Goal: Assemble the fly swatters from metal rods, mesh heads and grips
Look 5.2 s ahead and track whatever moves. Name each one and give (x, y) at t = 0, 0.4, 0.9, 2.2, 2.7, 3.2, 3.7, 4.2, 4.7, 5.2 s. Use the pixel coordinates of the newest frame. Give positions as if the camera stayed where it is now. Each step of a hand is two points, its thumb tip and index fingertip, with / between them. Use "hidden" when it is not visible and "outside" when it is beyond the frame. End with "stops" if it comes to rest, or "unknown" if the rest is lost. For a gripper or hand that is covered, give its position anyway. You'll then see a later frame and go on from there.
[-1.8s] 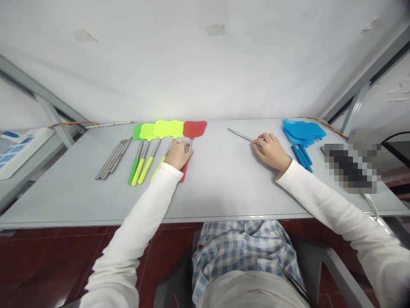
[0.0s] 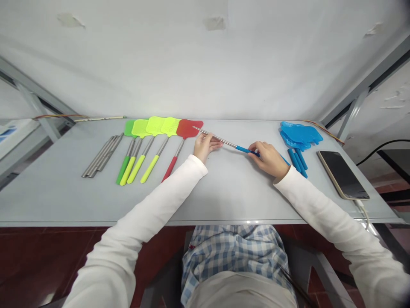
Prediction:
metal rod: (215, 137) (220, 132) (216, 133) (225, 121) (235, 151) (235, 148) (233, 142) (232, 141) (232, 142) (227, 128)
blue grip: (247, 151) (251, 148) (253, 145) (209, 136) (199, 152) (199, 156) (197, 153) (195, 150) (194, 151) (214, 142)
blue mesh swatter head: (300, 133) (300, 133) (300, 133) (299, 133) (294, 129) (265, 123) (265, 130) (267, 130) (269, 134) (258, 102)
left hand: (214, 131)/(211, 137) (218, 128)/(216, 131) (218, 130)/(216, 134) (222, 130)/(224, 131) (232, 152)/(232, 149) (231, 151)/(233, 146) (228, 147)/(230, 141) (226, 145)/(230, 139) (228, 145)/(231, 141) (222, 139)/(226, 130)
right hand: (249, 154)/(249, 152) (253, 152)/(252, 149) (255, 148)/(252, 145) (287, 140)/(294, 134) (301, 130)/(301, 129) (272, 129)/(271, 134) (261, 140)/(264, 137) (258, 143)/(264, 146) (256, 148)/(258, 148) (261, 141)/(259, 136)

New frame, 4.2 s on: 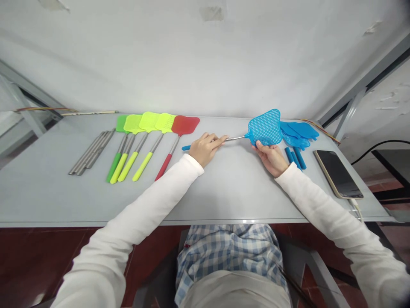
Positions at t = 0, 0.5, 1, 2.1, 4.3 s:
red fly swatter: (174, 145) (174, 145) (174, 145) (159, 141) (141, 145)
neon yellow fly swatter: (140, 144) (140, 144) (140, 144) (141, 144) (130, 146)
neon yellow fly swatter: (156, 144) (156, 144) (156, 144) (148, 142) (134, 147)
metal rod: (229, 139) (230, 140) (225, 126) (169, 141) (155, 141)
blue grip: (191, 147) (190, 148) (211, 140) (160, 162) (148, 165)
blue mesh swatter head: (265, 128) (266, 132) (257, 99) (177, 122) (162, 120)
left hand: (223, 143)/(227, 137) (225, 143)/(229, 139) (218, 136)/(223, 127) (174, 157)/(170, 144) (108, 152)/(102, 150)
right hand: (256, 142)/(262, 144) (253, 146)/(255, 147) (259, 139)/(256, 134) (259, 147)/(257, 146) (292, 145)/(285, 146)

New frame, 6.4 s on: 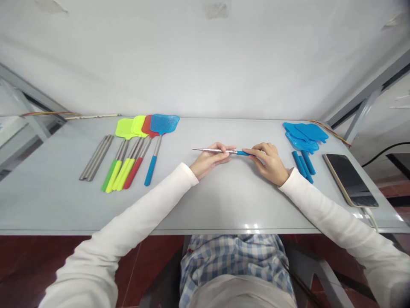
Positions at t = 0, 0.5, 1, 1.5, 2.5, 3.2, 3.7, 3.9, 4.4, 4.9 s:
metal rod: (215, 151) (211, 150) (205, 147) (201, 140) (232, 146) (230, 146) (230, 155) (231, 155) (229, 155) (177, 148)
blue grip: (248, 153) (244, 153) (239, 145) (225, 154) hidden hidden (180, 157) (182, 157) (177, 158) (176, 173)
blue mesh swatter head: (306, 133) (306, 133) (301, 132) (297, 134) (268, 127) (267, 131) (271, 153) (271, 152) (271, 153) (177, 127)
left hand: (229, 153)/(223, 154) (230, 154)/(222, 152) (224, 148)/(217, 145) (216, 134)/(215, 146) (223, 152)/(226, 147) (220, 151)/(221, 147) (220, 158)/(222, 152) (221, 158)/(223, 153) (221, 156)/(222, 152) (183, 157)/(180, 149)
right hand: (250, 157)/(242, 152) (258, 147)/(253, 141) (290, 142)/(299, 134) (294, 143)/(298, 137) (271, 139)/(276, 138) (267, 144)/(271, 141) (261, 159)/(258, 150) (261, 158)/(258, 150) (262, 158)/(259, 152) (273, 143)/(270, 141)

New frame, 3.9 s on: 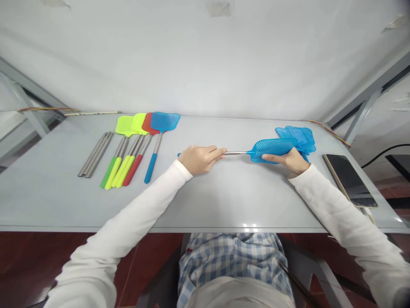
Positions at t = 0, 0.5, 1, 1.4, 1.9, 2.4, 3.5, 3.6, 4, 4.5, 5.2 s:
metal rod: (232, 153) (230, 153) (178, 146) (172, 144) stops
metal rod: hidden hidden hidden hidden hidden (100, 145) (225, 146) (223, 145) (223, 145) (222, 150) (209, 125)
blue grip: (183, 155) (178, 155) (176, 171) (173, 169) (169, 168) stops
blue grip: (299, 164) (299, 164) (299, 164) (299, 164) (299, 164) (290, 165) (264, 146) (263, 146) (263, 146) (256, 155) (210, 166)
blue mesh swatter head: (272, 151) (272, 151) (179, 125) (174, 123) stops
left hand: (221, 156)/(223, 152) (222, 155)/(222, 150) (183, 155)/(180, 147) (179, 159)/(175, 144) (117, 150)/(110, 148) (112, 157)/(100, 158) (227, 145)/(225, 145) (226, 145)/(224, 145) (226, 147)/(222, 145) (235, 151)/(227, 153) (215, 125)/(219, 134)
right hand: (261, 157)/(258, 149) (263, 156)/(260, 151) (274, 143)/(271, 140) (294, 135)/(289, 136) (290, 157)/(292, 155) (281, 161)/(279, 152) (263, 147)/(257, 145) (263, 148)/(256, 144) (263, 148)/(257, 145) (254, 158)/(248, 152) (280, 142)/(288, 134)

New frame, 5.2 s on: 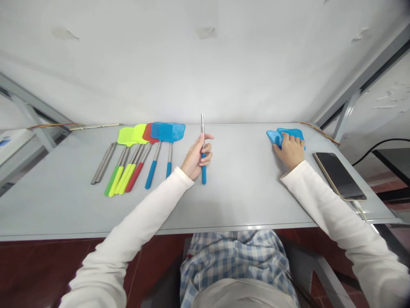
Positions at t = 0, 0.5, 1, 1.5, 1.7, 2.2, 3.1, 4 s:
metal rod: (203, 132) (227, 149) (228, 151) (228, 150) (227, 150) (226, 151) (224, 156) (199, 132)
blue grip: (204, 169) (189, 162) (189, 166) (188, 165) (187, 165) (186, 163) (182, 162) (185, 148)
blue mesh swatter head: (280, 138) (262, 128) (260, 129) (261, 132) (264, 135) (263, 137) (263, 150) (219, 99)
left hand: (208, 132)/(213, 139) (221, 155)/(226, 145) (223, 157)/(227, 151) (222, 157)/(227, 149) (221, 156)/(226, 148) (218, 157)/(226, 150) (216, 159)/(224, 154) (198, 142)/(198, 131)
right hand: (273, 143)/(280, 135) (276, 131)/(275, 130) (258, 144)/(262, 146) (255, 149)/(258, 150) (253, 151)/(256, 150) (251, 153)/(254, 153) (258, 147)/(258, 146) (279, 130)/(273, 131)

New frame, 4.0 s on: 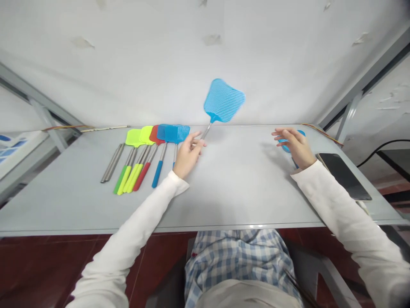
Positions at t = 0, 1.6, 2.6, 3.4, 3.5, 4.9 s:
metal rod: (205, 133) (190, 151) stops
metal rod: hidden (114, 160) (219, 146) (218, 151) (218, 152) (186, 113)
blue grip: (193, 147) (187, 172) stops
blue grip: hidden (287, 170) (255, 150) (251, 152) (251, 153) (205, 154)
blue mesh swatter head: (224, 101) (191, 133) stops
blue mesh swatter head: (293, 139) (293, 139) (293, 139) (293, 139) (293, 139) (281, 148)
left hand: (203, 143)/(203, 132) (120, 167)/(113, 169) (229, 148)/(223, 145) (227, 151)/(224, 151) (227, 151)/(224, 152) (203, 125)/(203, 135)
right hand: (282, 130)/(276, 132) (282, 165)/(284, 158) (254, 154)/(250, 150) (253, 155)/(247, 150) (253, 155)/(246, 151) (268, 155)/(277, 147)

